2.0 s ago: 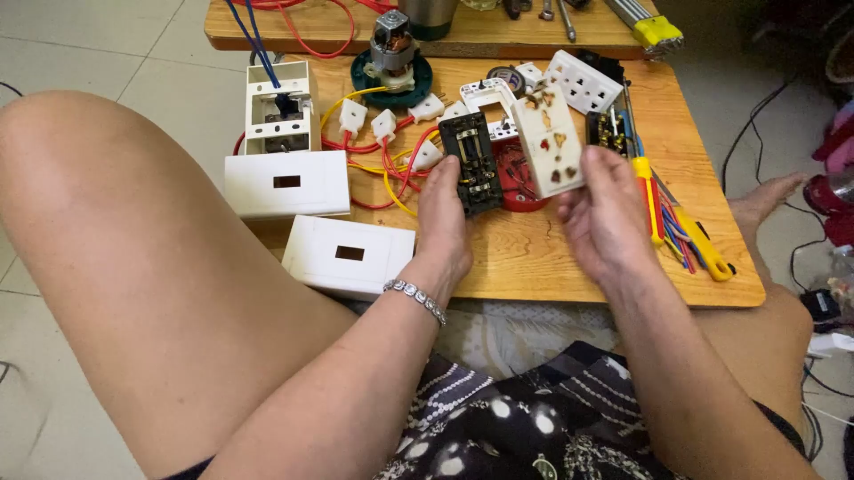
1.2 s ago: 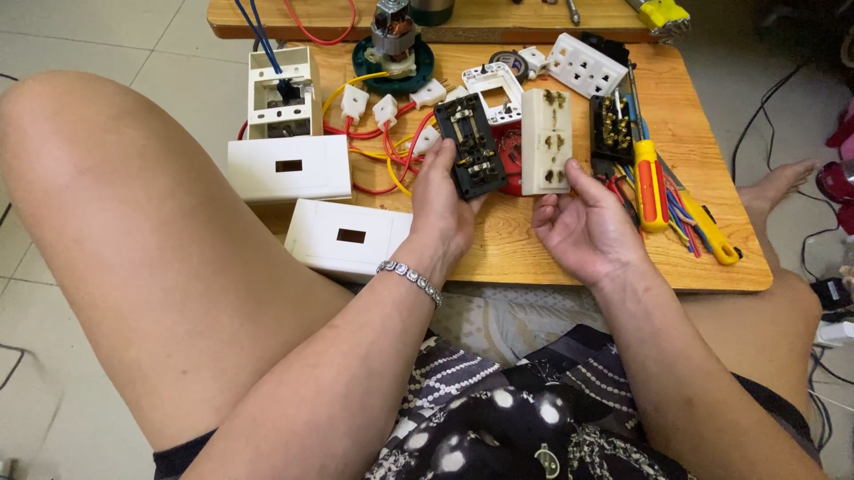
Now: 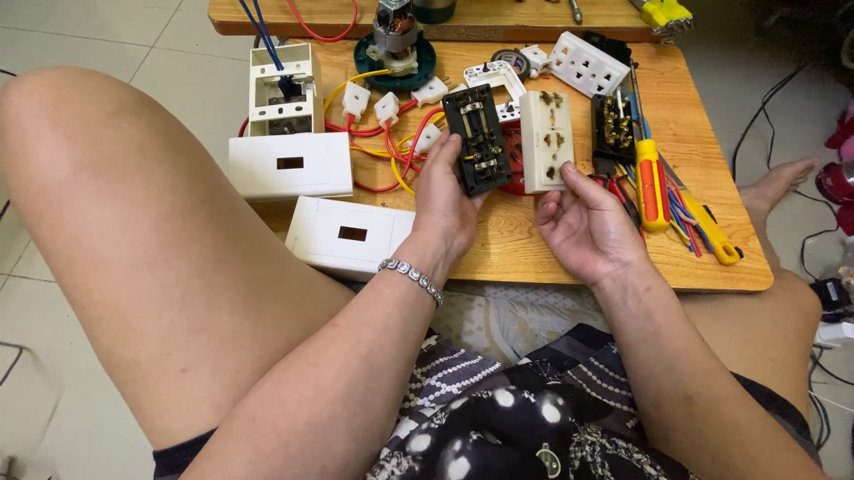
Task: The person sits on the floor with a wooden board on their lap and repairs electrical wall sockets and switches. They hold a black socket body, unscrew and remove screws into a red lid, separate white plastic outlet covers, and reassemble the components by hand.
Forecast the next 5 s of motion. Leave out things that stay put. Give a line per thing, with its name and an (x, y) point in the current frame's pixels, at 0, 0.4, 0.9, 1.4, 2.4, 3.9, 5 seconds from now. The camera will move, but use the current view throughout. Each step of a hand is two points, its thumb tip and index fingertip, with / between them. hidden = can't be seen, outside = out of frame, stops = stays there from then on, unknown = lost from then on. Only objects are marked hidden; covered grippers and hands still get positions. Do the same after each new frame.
black socket body with metal contacts: (478, 139) (478, 141) (467, 137) (471, 162) (468, 172) (476, 175) (477, 174)
cream socket cover with scorched holes: (547, 141) (547, 139) (565, 137) (595, 149) (586, 139) stops
left hand: (455, 132)/(453, 119) (457, 121)/(462, 117) (445, 118)/(451, 116) (437, 133)/(458, 144) (424, 144)/(458, 162) (424, 152)/(467, 174) (426, 151)/(467, 174)
right hand: (568, 162)/(573, 174) (569, 161)/(572, 171) (582, 152)/(584, 151) (609, 173)/(628, 162) (555, 213)/(536, 200) (545, 171)/(508, 166) (589, 179)/(564, 170)

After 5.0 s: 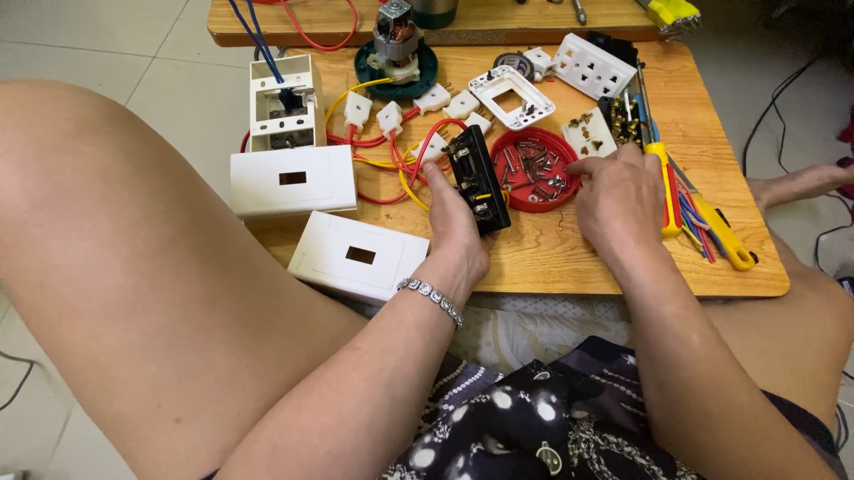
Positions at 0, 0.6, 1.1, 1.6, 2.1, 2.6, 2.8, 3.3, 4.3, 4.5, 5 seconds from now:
black socket body with metal contacts: (479, 180) (479, 180) (479, 181) (479, 181) (478, 180) (479, 180) (478, 181) (479, 179) (480, 184) (482, 181) (501, 187)
left hand: (427, 159)/(470, 180) (430, 158)/(469, 180) (429, 158)/(471, 180) (428, 159)/(471, 180) (428, 161)/(470, 182) (429, 160)/(471, 181) (428, 159)/(470, 181) (431, 158)/(469, 182) (429, 159)/(466, 184) (433, 145)/(463, 177) (457, 164)/(503, 189)
right hand: (594, 182)/(569, 174) (591, 179)/(557, 190) (601, 181)/(562, 186) (596, 179)/(567, 183) (591, 185)/(552, 188) (580, 189)/(547, 202) (594, 182)/(557, 181) (594, 182)/(563, 170) (552, 170)/(520, 156) (537, 175)/(505, 163) (524, 139)/(516, 123)

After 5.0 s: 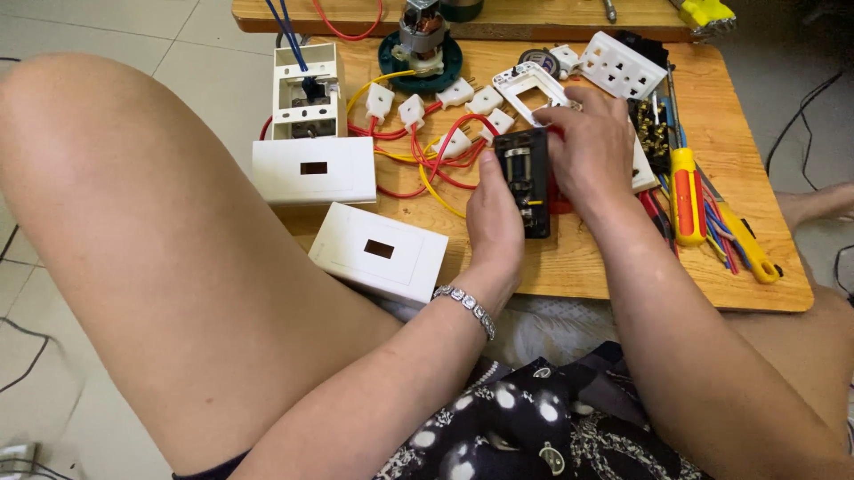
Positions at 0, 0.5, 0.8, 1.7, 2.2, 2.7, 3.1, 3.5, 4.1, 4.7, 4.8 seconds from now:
black socket body with metal contacts: (524, 181) (506, 173) (506, 171) (466, 121) (462, 123) (496, 146) (504, 149) (502, 153) (507, 156) (501, 148) (500, 145)
cream socket cover with scorched holes: (638, 163) (638, 163) (638, 163) (642, 156) (703, 127) (630, 135) (609, 138) stops
white mounting frame with square opening: (532, 93) (614, 65) (563, 95) stops
yellow and red screwdriver: (683, 163) (683, 163) (683, 163) (683, 163) (683, 163) (683, 163) (683, 163) (683, 163) (721, 162) (728, 120) (725, 119)
left hand: (482, 156)/(526, 184) (457, 161)/(507, 169) (455, 160)/(505, 166) (441, 120)/(459, 114) (432, 127)/(443, 118) (476, 135)/(475, 138) (490, 138)/(486, 137) (489, 142)/(487, 141) (481, 150)/(490, 149) (475, 146)/(486, 143) (475, 141)/(484, 139)
right hand: (549, 133)/(541, 117) (636, 95)/(641, 90) (622, 115)/(635, 89) (628, 176)/(664, 176) (703, 149)/(739, 147) (626, 162)/(653, 152) (664, 167)/(662, 155) (661, 173)/(658, 161) (705, 171)/(714, 172) (713, 149)/(732, 136) (713, 148)/(729, 137)

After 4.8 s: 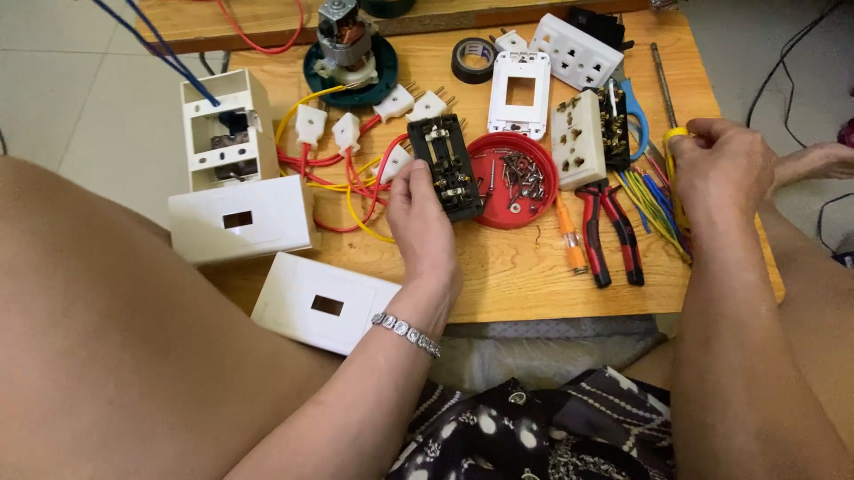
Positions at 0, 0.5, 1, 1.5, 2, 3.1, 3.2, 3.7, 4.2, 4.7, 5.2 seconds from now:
black socket body with metal contacts: (446, 167) (445, 160) (445, 164) (443, 164) (444, 163) (435, 162) (434, 164) (478, 202) (447, 203) (429, 199) (430, 203)
white triple socket cover: (576, 52) (576, 52) (576, 52) (576, 52) (617, 32) (555, 92) stops
black socket body with brass contacts: (614, 125) (610, 133) (594, 130) (626, 151) (635, 156) stops
black plastic back plate: (599, 28) (599, 28) (599, 28) (599, 28) (599, 28) (589, 50) (590, 52) (606, 54) stops
red lid holding screws: (511, 180) (511, 180) (511, 180) (511, 180) (511, 180) (511, 180) (511, 180) (511, 180) (511, 180) (512, 197) (522, 191)
left hand: (415, 168)/(430, 159) (419, 160)/(431, 152) (418, 163)/(428, 157) (415, 164)/(429, 158) (417, 162)/(428, 157) (408, 163)/(422, 157) (406, 165)/(420, 161) (465, 211)/(478, 202) (430, 214)/(436, 195) (417, 198)/(416, 190) (417, 200)/(416, 191)
right hand: (681, 141)/(698, 126) (611, 123)/(640, 122) (585, 139)/(602, 143) (629, 106)/(662, 88) (642, 67)/(648, 57) (601, 73)/(600, 48) (601, 69)/(606, 45) (528, 166)/(527, 158) (601, 185)/(596, 174) (551, 215)/(561, 210) (572, 207)/(580, 198)

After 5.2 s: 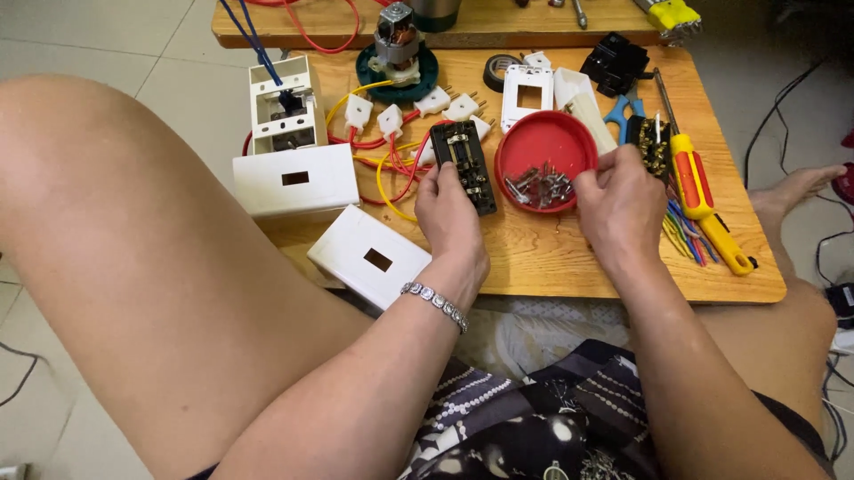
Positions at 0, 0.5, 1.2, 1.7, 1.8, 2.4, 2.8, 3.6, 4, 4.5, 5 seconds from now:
cream socket cover with scorched holes: (595, 127) (595, 127) (595, 127) (595, 127) (595, 127) (595, 127) (595, 127) (595, 127) (674, 110) (666, 116) (666, 116)
yellow and red screwdriver: (683, 149) (683, 149) (683, 149) (696, 148) (706, 143) (706, 153) stops
black socket body with brass contacts: (649, 147) (649, 147) (649, 147) (649, 147) (649, 147) (652, 153) (701, 139) (686, 147) stops
red lid holding screws: (546, 161) (531, 176) (534, 189) stops
left hand: (454, 159)/(449, 159) (449, 161)/(446, 160) (456, 175)/(467, 167) (458, 175)/(467, 170) (456, 174)/(467, 170) (456, 174)/(467, 169) (458, 176)/(469, 171) (455, 177)/(465, 172) (453, 175)/(466, 170) (461, 170)/(459, 169) (452, 176)/(463, 172)
right hand: (590, 178)/(596, 173) (572, 197)/(574, 192) (614, 179)/(612, 178) (727, 195)/(822, 176) (748, 187)/(755, 181) (655, 153)/(695, 153) (717, 145)/(745, 150) (625, 137)/(637, 139) (677, 129)/(694, 133) (564, 134)/(564, 122) (527, 130)/(553, 123)

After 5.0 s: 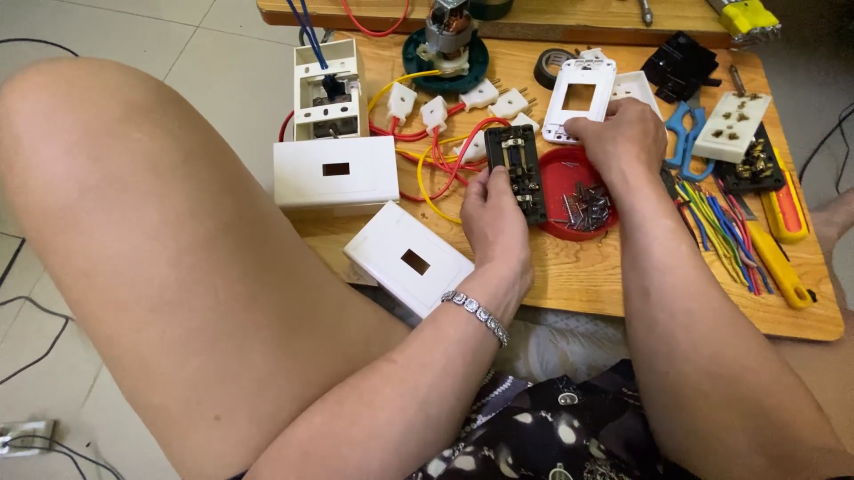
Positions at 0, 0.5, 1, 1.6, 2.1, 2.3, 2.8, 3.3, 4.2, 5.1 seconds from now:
black socket body with metal contacts: (515, 173) (515, 173) (513, 173) (515, 170) (520, 170) (515, 169) (512, 172) (517, 171) (536, 177) (536, 176)
white mounting frame with square opening: (579, 99) (617, 108) (608, 107) (663, 87) (621, 62) stops
white triple socket cover: (635, 93) (635, 93) (616, 114) (665, 96) (635, 82) stops
red and black pliers: (669, 229) (669, 229) (669, 229) (669, 229) (669, 229) (671, 223) (629, 200) (674, 206) (664, 200) (664, 200)
small orange tester screwdriver: (639, 233) (639, 233) (639, 233) (639, 233) (639, 233) (639, 233) (605, 247) (638, 238) stops
left hand: (495, 174)/(505, 169) (494, 171)/(504, 168) (503, 169)/(502, 167) (495, 171)/(505, 168) (499, 171)/(509, 167) (497, 170)/(507, 165) (502, 167)/(498, 165) (497, 172)/(507, 168) (515, 174)/(525, 170) (516, 172)/(525, 170)
right hand: (573, 127)/(602, 121) (636, 131)/(654, 129) (593, 131)/(652, 115) (660, 93)/(693, 99) (731, 165)/(727, 175) (686, 232)/(704, 240) (638, 223)/(648, 206) (689, 221)/(697, 213) (805, 253)/(795, 241) (790, 233)/(786, 243)

